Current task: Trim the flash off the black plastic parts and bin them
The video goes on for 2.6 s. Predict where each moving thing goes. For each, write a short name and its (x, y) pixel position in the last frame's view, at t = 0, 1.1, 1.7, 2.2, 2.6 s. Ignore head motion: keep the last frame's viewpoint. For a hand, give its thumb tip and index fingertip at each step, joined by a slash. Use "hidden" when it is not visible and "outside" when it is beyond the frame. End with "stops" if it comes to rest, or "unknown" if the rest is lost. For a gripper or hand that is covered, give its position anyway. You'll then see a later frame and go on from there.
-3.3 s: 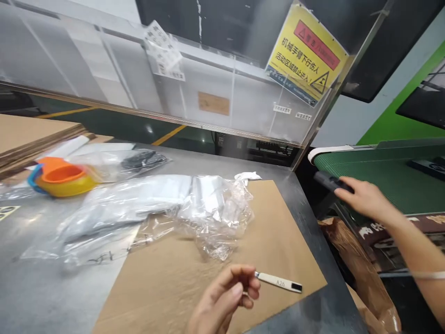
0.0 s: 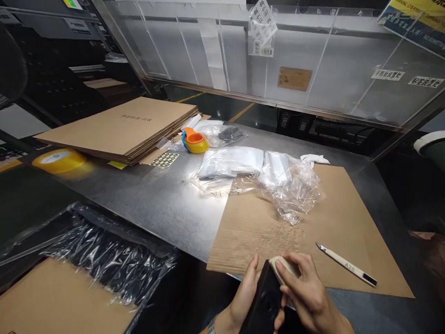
black plastic housing: (265, 300) (253, 269) (271, 282) (273, 286) (267, 285)
beige wedge-shaped pad: (281, 268) (278, 294) (308, 239) stops
left hand: (259, 251)/(288, 290) (246, 237)/(261, 241) (281, 277)/(277, 249) (284, 289)/(280, 258) (264, 255)/(269, 241)
right hand: (286, 288)/(271, 267) (289, 296)/(279, 289) (284, 263)/(279, 253) (288, 272)/(289, 273) (313, 252)/(306, 253)

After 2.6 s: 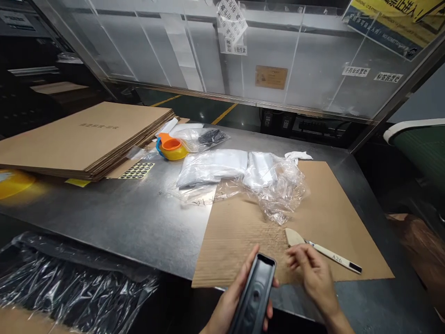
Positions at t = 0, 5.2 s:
black plastic housing: (254, 295) (227, 276)
left hand: (249, 263)/(256, 247) (209, 256)/(237, 254)

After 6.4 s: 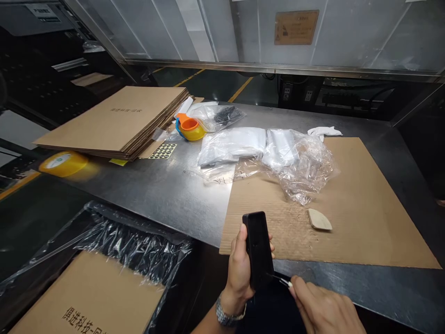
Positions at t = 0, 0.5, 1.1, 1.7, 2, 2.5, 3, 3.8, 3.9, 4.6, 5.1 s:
black plastic housing: (259, 250) (260, 246) (279, 260) (283, 281) (285, 288) (275, 277) (277, 272) (279, 273) (286, 249) (285, 276) (285, 276)
cream-handled trimming knife: (296, 289) (291, 317) (287, 285) (298, 259) (309, 251) (321, 256) (301, 260) (318, 255) (329, 263) (306, 276) (304, 274)
left hand: (245, 223)/(267, 231) (246, 224)/(269, 230) (271, 232)/(290, 253) (277, 241)/(298, 269) (279, 245)/(302, 278) (268, 237)/(291, 261) (267, 238)/(278, 245) (273, 238)/(292, 253) (260, 229)/(278, 233) (285, 271)/(277, 245) (285, 269)/(276, 245)
right hand: (296, 291)/(295, 295) (285, 296)/(285, 327) (269, 290)/(286, 296) (287, 258)/(289, 257) (294, 247)/(289, 254) (300, 251)/(302, 264) (286, 264)/(292, 265) (301, 257)/(303, 263) (305, 261)/(307, 256) (305, 277)/(295, 259) (303, 278)/(295, 258)

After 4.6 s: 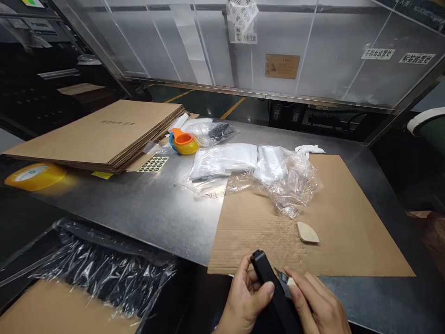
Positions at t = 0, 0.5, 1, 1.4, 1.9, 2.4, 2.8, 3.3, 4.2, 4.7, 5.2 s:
black plastic housing: (274, 290) (274, 289) (274, 290) (277, 290) (277, 289) (276, 289) (278, 294) (274, 281) (266, 244) (275, 239) (275, 239)
cream-handled trimming knife: (293, 289) (292, 286) (293, 279) (294, 279) (292, 280) (296, 270) (295, 266) (314, 250) (331, 234) (336, 239) (342, 244)
left hand: (274, 284)/(267, 259) (274, 282)/(266, 260) (276, 288)/(267, 263) (277, 285)/(267, 262) (278, 287)/(269, 264) (277, 282)/(271, 261) (281, 302)/(277, 271) (269, 270)/(258, 247) (258, 251)/(269, 257) unknown
right hand: (293, 290)/(284, 273) (291, 292)/(284, 272) (292, 284)/(284, 271) (293, 285)/(284, 267) (290, 284)/(283, 268) (293, 269)/(285, 278) (279, 266)/(283, 279) (309, 250)/(308, 254) (325, 239)/(329, 230) (289, 192)/(290, 193) (292, 184)/(295, 185)

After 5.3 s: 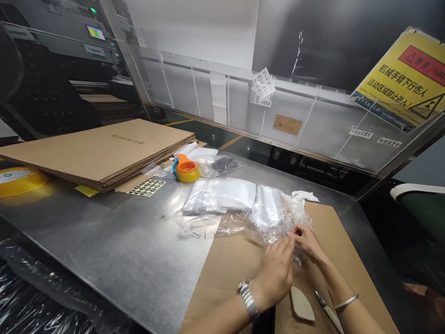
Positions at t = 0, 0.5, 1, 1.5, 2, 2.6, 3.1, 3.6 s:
black plastic housing: (265, 321) (265, 321) (265, 321) (265, 321) (265, 312) (268, 322) outside outside
small clear plastic bag: (289, 243) (296, 246) (284, 256) (258, 282) (230, 281) (239, 291) (241, 286) (229, 293)
left hand: (290, 264)/(296, 243) (293, 243)/(297, 237) (280, 252)/(280, 246) (255, 284)/(260, 284) (217, 290)/(224, 281) (224, 305)/(230, 303) (232, 318)/(237, 320) outside/(244, 322)
right hand: (287, 230)/(288, 230) (300, 227)/(302, 231) (291, 247)/(297, 255) (266, 285)/(261, 297) (273, 321)/(277, 333) outside outside outside/(262, 323)

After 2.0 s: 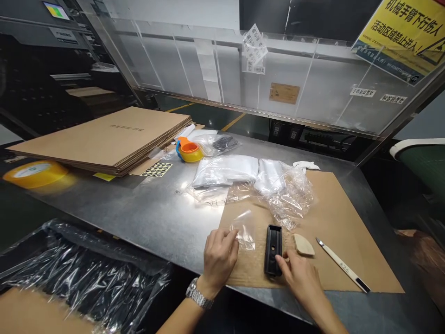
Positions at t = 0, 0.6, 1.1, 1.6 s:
black plastic housing: (273, 250) (277, 257) (268, 276) (264, 268)
small clear plastic bag: (243, 230) (251, 238) (252, 235) (242, 238)
left hand: (232, 236)/(238, 230) (240, 248)/(244, 247) (248, 255)/(251, 256) (251, 263)/(257, 256)
right hand: (280, 256)/(284, 263) (287, 267)/(286, 280) (279, 281)/(282, 301) (276, 271)/(272, 258)

